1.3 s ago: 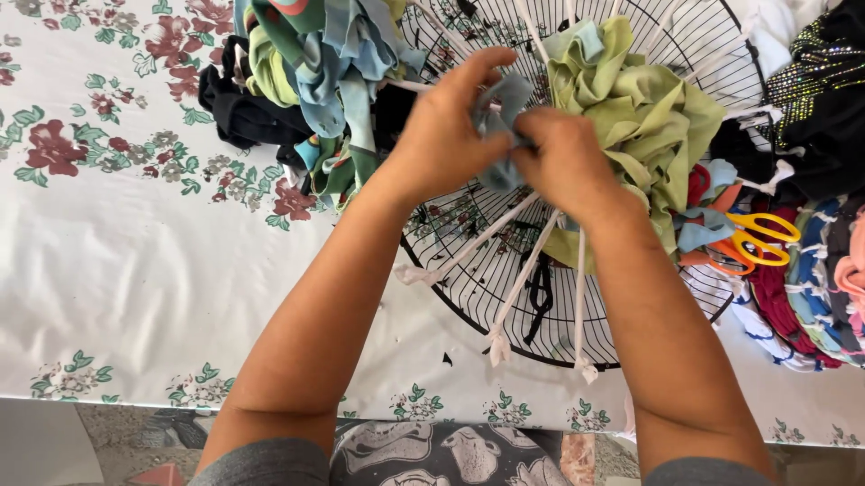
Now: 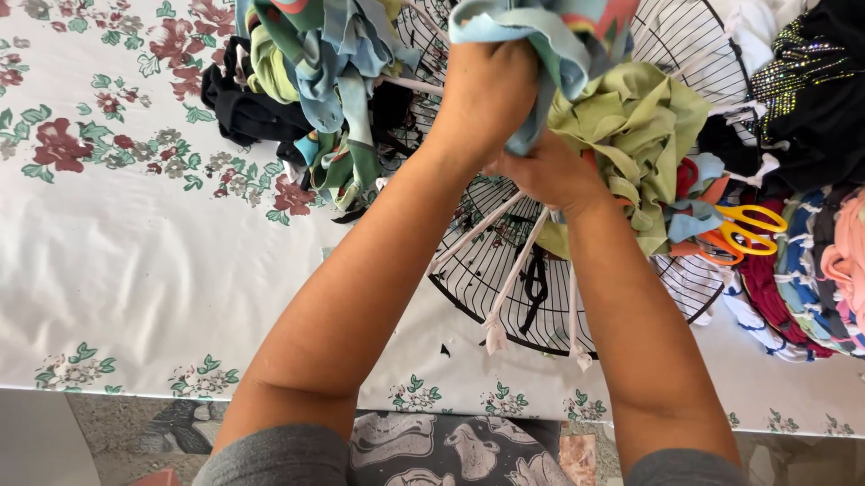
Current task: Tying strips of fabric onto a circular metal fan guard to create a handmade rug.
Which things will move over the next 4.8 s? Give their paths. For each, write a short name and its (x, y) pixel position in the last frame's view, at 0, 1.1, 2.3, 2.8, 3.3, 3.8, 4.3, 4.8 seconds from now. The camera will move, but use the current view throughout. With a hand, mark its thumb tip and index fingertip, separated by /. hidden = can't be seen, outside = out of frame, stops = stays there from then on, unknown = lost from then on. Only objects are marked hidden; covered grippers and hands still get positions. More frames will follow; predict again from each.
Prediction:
blue patterned fabric strip bundle: (554, 40) (313, 9) (381, 40) (366, 54) (351, 25) outside (345, 53) (345, 53)
light green fabric strip bunch: (630, 135) (630, 135) (618, 114) (649, 120) (607, 125) (583, 112) (614, 106) (621, 110)
left hand: (525, 46)/(542, 45) (369, 75)/(372, 8) (460, 127)/(470, 111) (444, 130)/(445, 131) unknown
right hand: (486, 148)/(482, 127) (387, 1)/outside (605, 146)/(615, 132) (564, 136)/(569, 122) (465, 110)/(463, 97) (410, 65)/(410, 60) (516, 84)/(519, 76) (522, 101)/(527, 93)

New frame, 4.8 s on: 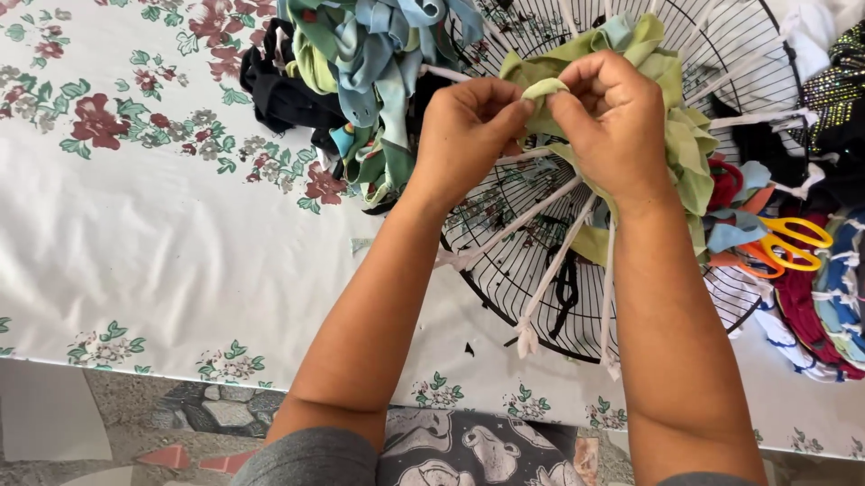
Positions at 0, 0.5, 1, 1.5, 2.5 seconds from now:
light green fabric strip bunch: (662, 108) (651, 96) (650, 90) (650, 102) (649, 113)
left hand: (527, 103)/(526, 100) (529, 95)/(523, 83) (532, 95)/(542, 98) (540, 102)/(545, 95) (548, 110)/(550, 107)
right hand: (554, 95)/(560, 87) (549, 93)/(555, 92) (564, 103)/(567, 96) (561, 115)/(552, 100) (565, 118)/(558, 117)

